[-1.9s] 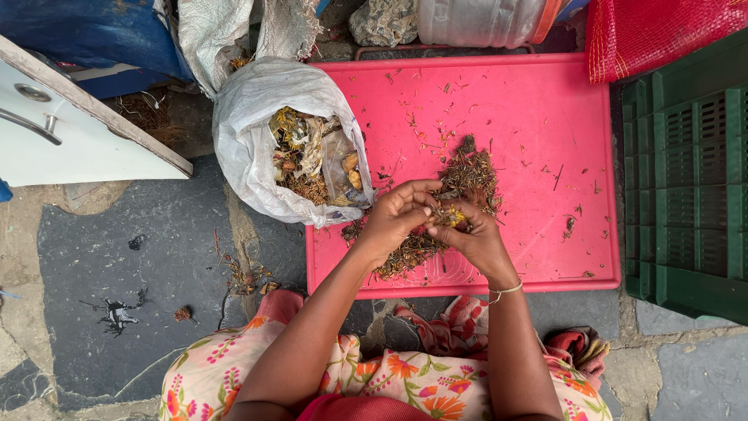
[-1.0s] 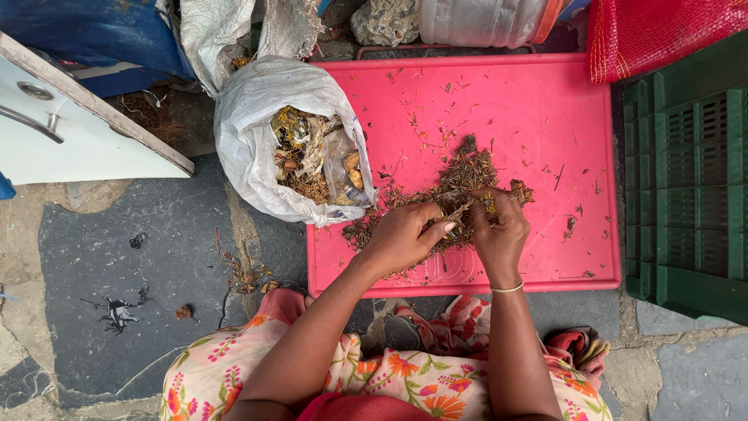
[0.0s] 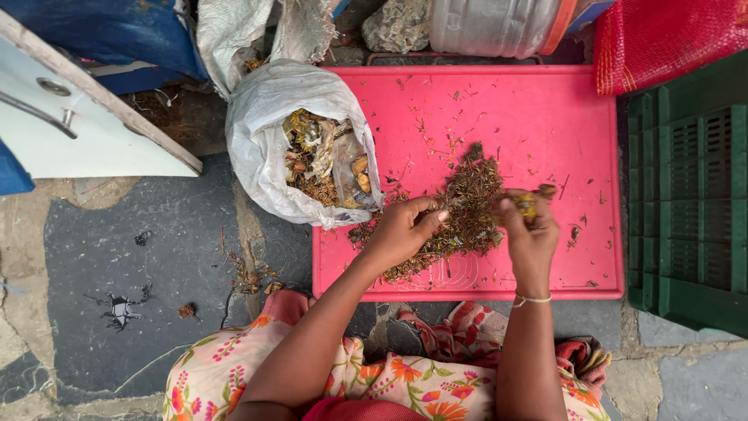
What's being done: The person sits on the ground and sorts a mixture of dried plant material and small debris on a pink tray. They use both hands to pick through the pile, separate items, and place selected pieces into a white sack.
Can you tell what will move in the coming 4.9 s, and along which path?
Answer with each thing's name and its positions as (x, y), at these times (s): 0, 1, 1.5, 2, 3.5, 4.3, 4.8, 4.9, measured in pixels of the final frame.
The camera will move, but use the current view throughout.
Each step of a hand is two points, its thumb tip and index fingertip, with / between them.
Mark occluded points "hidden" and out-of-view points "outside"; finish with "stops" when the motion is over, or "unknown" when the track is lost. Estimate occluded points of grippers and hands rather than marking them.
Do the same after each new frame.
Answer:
clump of dried yellow flowers: (525, 207) (401, 179) (309, 134) stops
left hand: (444, 217)/(444, 214) (393, 177)/(391, 164) (326, 164)/(321, 144) (336, 156)/(330, 142) (410, 189)/(418, 182) (407, 183)/(427, 189) (419, 193)/(423, 184) (419, 193)/(423, 182)
right hand: (506, 203)/(508, 195) (451, 228)/(471, 190) (452, 225)/(461, 194) (474, 216)/(479, 192) (424, 233)/(435, 203) (441, 219)/(446, 208) (461, 209)/(468, 190) (446, 222)/(448, 195)

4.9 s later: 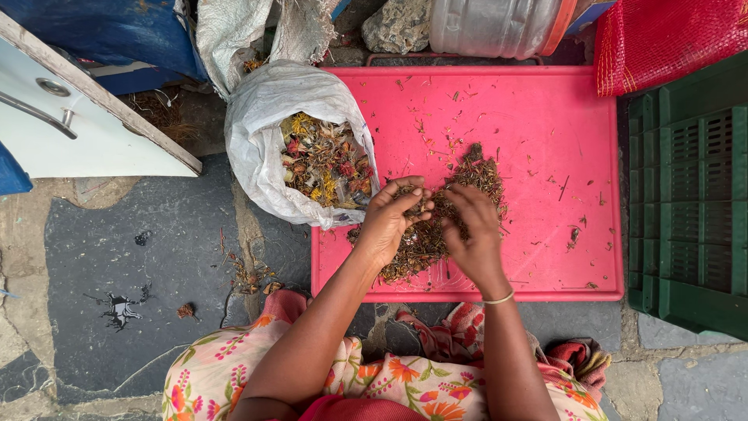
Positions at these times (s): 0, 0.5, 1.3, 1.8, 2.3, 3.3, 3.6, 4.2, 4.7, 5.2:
handful of dried plant bits: (415, 202) (412, 197) (428, 209) (424, 198) (426, 210) (394, 188) (419, 212) (321, 147) (326, 153) (314, 175)
small printed wrapper: hidden hidden (427, 232) (427, 232) (427, 232) (431, 212) (436, 206) hidden hidden (302, 151)
left hand: (419, 193)/(423, 182) (417, 188)/(421, 177) (418, 187)/(425, 188) (426, 205)/(433, 186) (424, 200)/(435, 187) (411, 186)/(408, 175) (445, 210)/(450, 203) (337, 156)/(324, 126) (352, 154)/(330, 131) (403, 181)/(407, 166)
right hand: (446, 222)/(448, 195) (437, 216)/(438, 206) (444, 225)/(448, 215) (451, 214)/(459, 186) (452, 219)/(449, 206) (440, 225)/(448, 221) (446, 223)/(450, 217) (443, 219)/(441, 209) (451, 214)/(450, 205) (431, 245)/(435, 222)

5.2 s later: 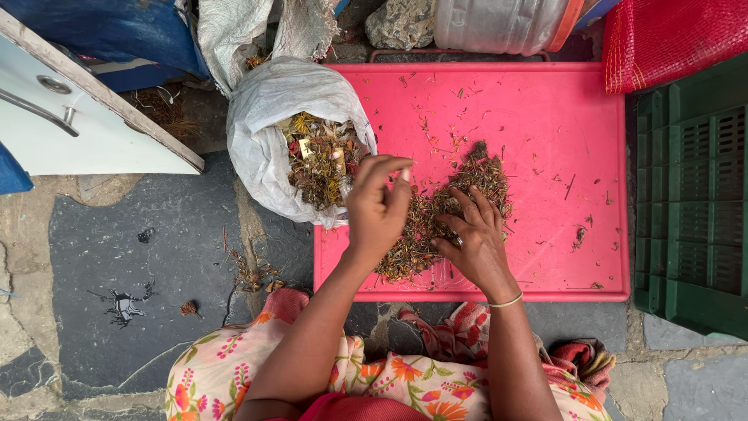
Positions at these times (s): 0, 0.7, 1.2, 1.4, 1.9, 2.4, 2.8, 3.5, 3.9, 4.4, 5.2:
small shiny foil scrap: hidden (459, 240) (459, 240) (459, 240) (459, 240) hidden hidden hidden (421, 211) (435, 218) (427, 212)
left hand: (406, 179)/(411, 163) (426, 189)/(447, 202) (418, 188)/(429, 183) (418, 183)/(433, 185) (421, 185)/(438, 193) (420, 187)/(434, 190) (428, 190)/(447, 200) (426, 192)/(437, 192) (420, 189)/(433, 189) (435, 201)/(445, 197) (419, 188)/(433, 190)
right hand: (435, 243)/(439, 219) (458, 213)/(458, 202) (451, 225)/(455, 215) (457, 216)/(463, 209) (461, 222)/(463, 207) (456, 240)/(451, 233) (447, 227)/(444, 214) (460, 238)/(469, 205) (465, 223)/(471, 211) (468, 212)/(477, 193) (462, 209)/(468, 202)

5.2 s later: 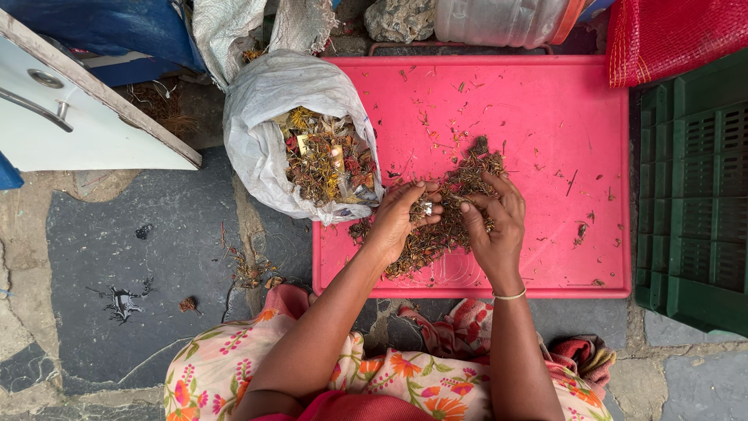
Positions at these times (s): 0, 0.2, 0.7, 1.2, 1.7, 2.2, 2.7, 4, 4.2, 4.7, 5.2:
left hand: (420, 184)/(434, 187) (425, 186)/(445, 197) (429, 195)/(438, 191) (428, 189)/(441, 192) (433, 195)/(443, 194) (429, 195)/(439, 194) (429, 194)/(441, 195) (431, 192)/(444, 200) (434, 199)/(439, 196) stops
right hand: (463, 206)/(469, 199) (445, 219)/(446, 202) (459, 218)/(469, 200) (460, 210)/(465, 200) (463, 214)/(467, 200) (449, 233)/(461, 212) (457, 217)/(459, 213) (464, 211)/(468, 212) (451, 228)/(463, 226) (450, 232)/(459, 226) (467, 216)/(468, 212)

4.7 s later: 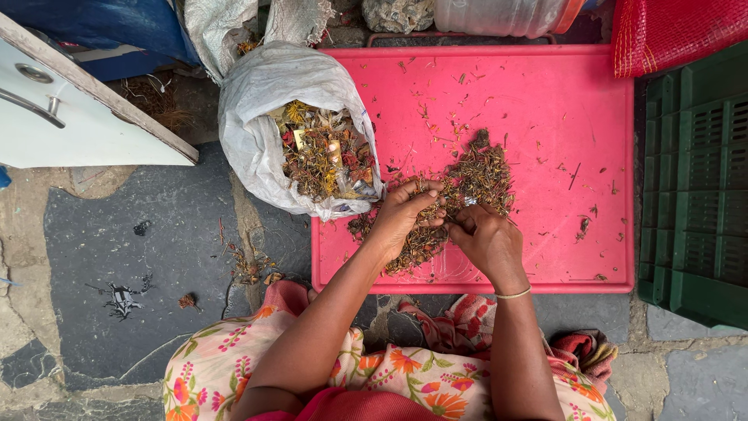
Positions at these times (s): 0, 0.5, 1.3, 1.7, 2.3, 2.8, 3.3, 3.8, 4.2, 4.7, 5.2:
right hand: (453, 227)/(462, 221) (470, 212)/(471, 207) (474, 211)/(484, 195) (473, 204)/(480, 198) (468, 204)/(485, 197) (474, 206)/(479, 202) (479, 194)/(480, 185) (460, 204)/(470, 184) (461, 206)/(473, 190) (449, 210)/(458, 188) (476, 200)/(479, 194)

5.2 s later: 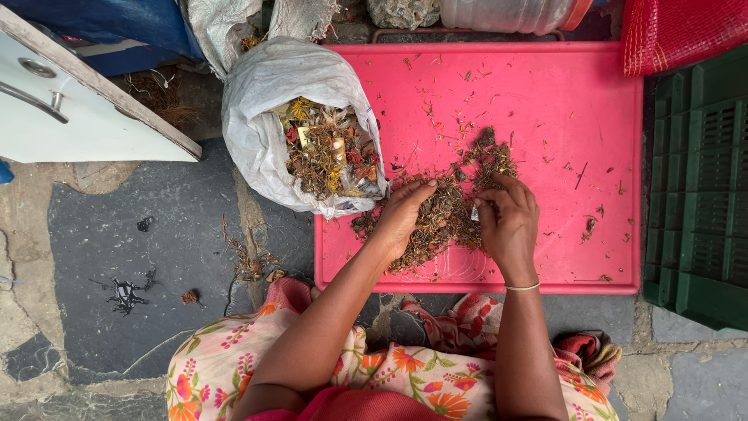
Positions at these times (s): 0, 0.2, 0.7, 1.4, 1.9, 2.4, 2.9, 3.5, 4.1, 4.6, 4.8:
handful of dried plant bits: (438, 209) (438, 208) (440, 208) (437, 211) (431, 213) (433, 215) (411, 201) (415, 204) (419, 204) (432, 213) (434, 199)
silver and white foil piece: (476, 213) (476, 213) (476, 213) (480, 211) (478, 220) (462, 206) (417, 176) (426, 180) (427, 192) (438, 211) (444, 211)
left hand: (432, 185)/(437, 190) (434, 184)/(438, 189) (435, 184)/(440, 189) (445, 190)/(449, 187) (439, 195)/(444, 190) (442, 190)/(447, 194) (418, 178)/(415, 173) (425, 178)/(424, 178) (427, 185)/(422, 178) (442, 186)/(447, 191) (445, 196)/(447, 191)
right hand: (479, 200)/(483, 193) (478, 196)/(481, 192) (477, 206)/(484, 200) (480, 221)/(491, 202) (472, 237)/(483, 207) (472, 213)/(474, 206) (486, 191)/(489, 177) (477, 205)/(474, 192) (476, 213)/(467, 190) (456, 210)/(462, 203) (462, 208)/(464, 196)

